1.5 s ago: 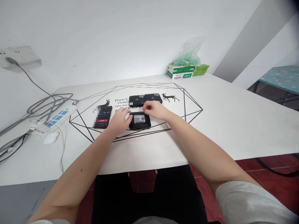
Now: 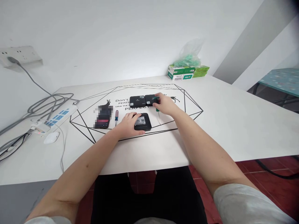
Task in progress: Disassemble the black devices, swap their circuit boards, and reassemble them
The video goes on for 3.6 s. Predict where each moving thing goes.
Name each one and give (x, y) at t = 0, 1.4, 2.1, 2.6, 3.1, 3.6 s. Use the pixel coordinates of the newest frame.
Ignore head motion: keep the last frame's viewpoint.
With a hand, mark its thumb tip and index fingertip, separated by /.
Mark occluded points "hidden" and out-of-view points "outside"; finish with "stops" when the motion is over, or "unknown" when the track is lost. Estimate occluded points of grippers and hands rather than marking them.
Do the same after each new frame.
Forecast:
green-handled screwdriver: (157, 106) (150, 102) stops
left hand: (144, 132)/(142, 115) (143, 135)/(138, 114) stops
right hand: (155, 104)/(155, 96) (147, 98)/(149, 92) (149, 96)/(148, 91) (151, 96)/(148, 92) (155, 95)/(149, 92) (152, 95)/(147, 93)

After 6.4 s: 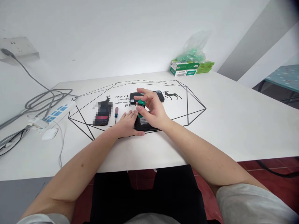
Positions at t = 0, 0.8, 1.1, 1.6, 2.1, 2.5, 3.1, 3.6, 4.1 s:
green-handled screwdriver: (141, 110) (139, 109) (140, 109) (139, 109) (138, 109) (139, 108) (138, 109) (139, 109) (148, 97)
right hand: (138, 108)/(140, 101) (142, 103)/(138, 101) (141, 104)/(143, 101) (141, 106)/(140, 101) (140, 105)/(133, 102) (138, 106)/(137, 99) (139, 106)/(134, 100) (138, 107)/(138, 100) (143, 99)/(149, 86)

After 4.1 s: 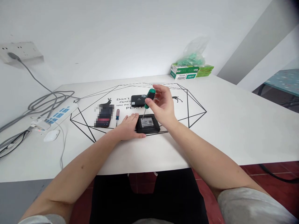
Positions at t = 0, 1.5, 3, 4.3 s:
green-handled screwdriver: (149, 100) (146, 107) (145, 105) (142, 106)
black square device: (148, 124) (153, 129) stops
left hand: (146, 136)/(140, 114) (148, 143)/(145, 117) stops
right hand: (145, 101)/(151, 89) (143, 103)/(146, 98) (146, 101)/(144, 96) (144, 103)/(139, 97)

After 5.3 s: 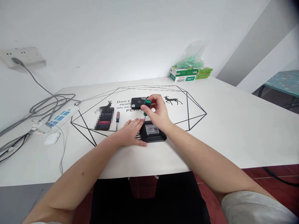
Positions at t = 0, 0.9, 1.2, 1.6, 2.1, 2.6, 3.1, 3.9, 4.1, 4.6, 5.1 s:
green-handled screwdriver: (146, 109) (146, 109) (154, 102) (161, 108) (161, 114) stops
black square device: (153, 131) (153, 131) (153, 131) (153, 132) (130, 114) (130, 96) (120, 101) (122, 105) stops
black square device: (139, 103) (139, 103) (139, 103) (139, 103) (139, 103) (139, 103) (139, 103) (139, 103) (139, 103) (140, 105) (138, 119)
left hand: (149, 146)/(144, 120) (149, 146)/(145, 120) (150, 145)/(147, 119) (156, 145)/(155, 121) (133, 116)/(130, 102) (141, 125)/(140, 114) (143, 131)/(141, 121) (143, 132)/(141, 121) (143, 131)/(141, 121) (143, 131)/(142, 121) (135, 118)/(136, 109)
right hand: (142, 106)/(147, 101) (141, 107)/(144, 101) (152, 97)/(155, 91) (160, 111)/(158, 108) (136, 119)/(135, 106) (133, 109)/(129, 91) (125, 110)/(119, 98) (125, 113)/(119, 103) (125, 113)/(119, 103) (134, 114)/(130, 98) (135, 130)/(130, 113)

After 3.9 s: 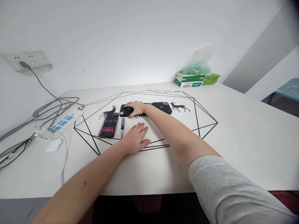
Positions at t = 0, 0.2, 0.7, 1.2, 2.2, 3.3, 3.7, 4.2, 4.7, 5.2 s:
green-handled screwdriver: (177, 126) (177, 126) (177, 126) (177, 126) hidden (167, 114) (161, 102) (163, 114) (161, 119) (164, 119)
black square device: (144, 110) (144, 110) (147, 112) (149, 129) (151, 132) (154, 137) (155, 140) stops
left hand: (149, 140)/(147, 128) (149, 140)/(147, 128) (149, 140)/(148, 128) (142, 125)/(142, 115) (149, 141)/(143, 115) (151, 149)/(149, 125) stops
right hand: (130, 118)/(123, 107) (130, 118)/(123, 108) (139, 120)/(135, 102) (141, 137)/(135, 119) (153, 122)/(147, 108) (164, 111)/(163, 106) (154, 100)/(152, 90) (156, 109)/(155, 99) (153, 115)/(150, 106) (157, 110)/(155, 107)

